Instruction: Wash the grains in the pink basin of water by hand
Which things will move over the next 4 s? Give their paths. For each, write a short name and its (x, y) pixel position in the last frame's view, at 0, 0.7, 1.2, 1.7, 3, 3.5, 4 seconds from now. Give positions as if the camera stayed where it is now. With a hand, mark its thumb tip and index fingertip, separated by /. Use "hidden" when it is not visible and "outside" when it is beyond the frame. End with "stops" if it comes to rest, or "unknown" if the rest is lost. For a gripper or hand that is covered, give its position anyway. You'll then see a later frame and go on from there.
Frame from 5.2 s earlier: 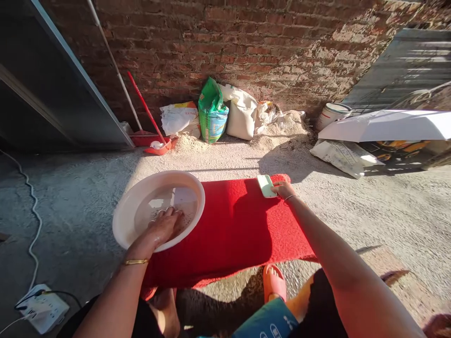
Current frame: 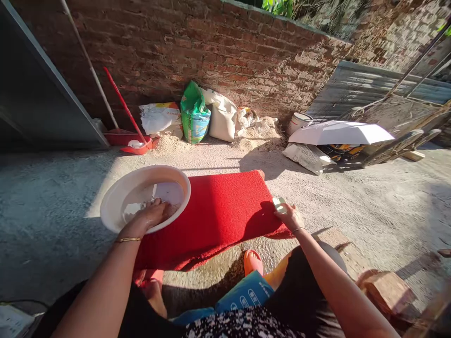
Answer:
pale green scrub brush: (280, 206) (174, 237) (193, 220) (210, 206) (198, 199) (216, 195) (234, 191)
right hand: (276, 213)/(282, 208) (183, 246)/(176, 238) unknown

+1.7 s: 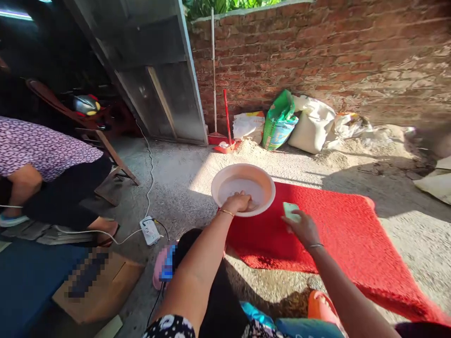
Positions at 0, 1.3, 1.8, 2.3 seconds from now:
pale green scrub brush: (292, 213) (279, 202) (302, 205) (331, 208)
left hand: (251, 205)/(252, 202) (256, 201)/(259, 203) (270, 204)/(267, 206) (264, 213)/(265, 205)
right hand: (287, 220)/(294, 216) (274, 205)/(277, 202) unknown

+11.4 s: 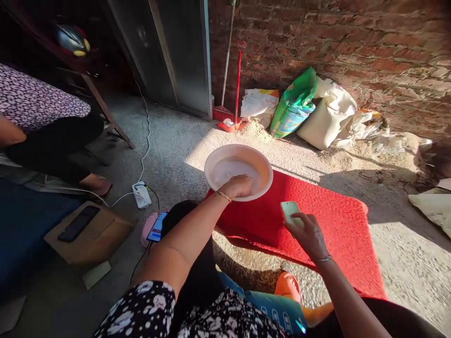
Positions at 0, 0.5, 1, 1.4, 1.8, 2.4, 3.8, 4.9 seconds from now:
pale green scrub brush: (291, 214) (285, 210) (279, 207) (337, 229) (302, 233) (360, 267) (261, 213) (252, 212)
left hand: (252, 187)/(253, 187) (262, 191)/(265, 189) (271, 189)/(269, 181) (245, 187)/(246, 187) (250, 188)/(249, 193) (257, 200)/(255, 197) (255, 199)/(256, 194) (253, 192)/(253, 193)

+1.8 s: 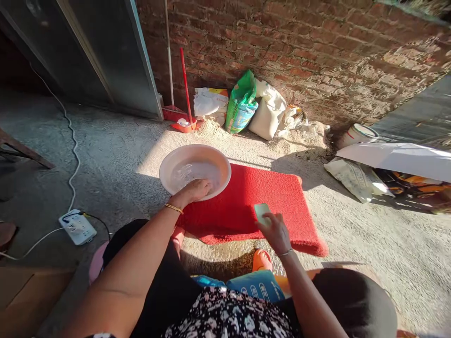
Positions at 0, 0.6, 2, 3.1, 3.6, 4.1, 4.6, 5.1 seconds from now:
pale green scrub brush: (262, 214) (303, 226) (227, 207) (219, 208) (253, 217) (248, 215) (330, 226) (272, 197)
left hand: (213, 187)/(212, 191) (221, 196)/(218, 194) (219, 196)/(219, 191) (215, 190)/(216, 191) (230, 209)/(232, 211) (231, 230)/(236, 210) (221, 228)/(231, 213) (217, 226)/(227, 211)
right hand: (258, 223)/(263, 218) (297, 232)/(304, 229) (229, 219)/(230, 210) (220, 222)/(221, 212) (250, 227)/(254, 220) (245, 228)/(248, 217) (325, 228)/(330, 228) (270, 206)/(271, 201)

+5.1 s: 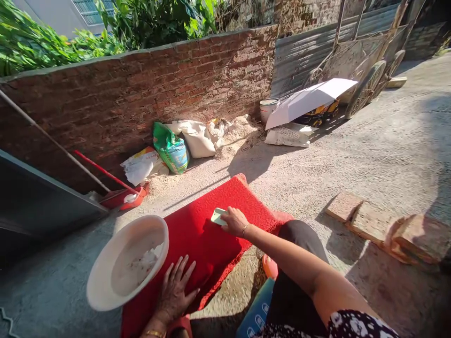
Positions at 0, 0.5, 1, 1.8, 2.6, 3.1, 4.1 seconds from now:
pale green scrub brush: (220, 217) (224, 206) (257, 190) (243, 195) (201, 212) (216, 195) (236, 189)
right hand: (222, 227)/(223, 220) (227, 215)/(228, 209) (257, 194)/(259, 191) (242, 201)/(246, 196) (202, 219)/(205, 212) (215, 202)/(219, 197) (227, 197)/(234, 195)

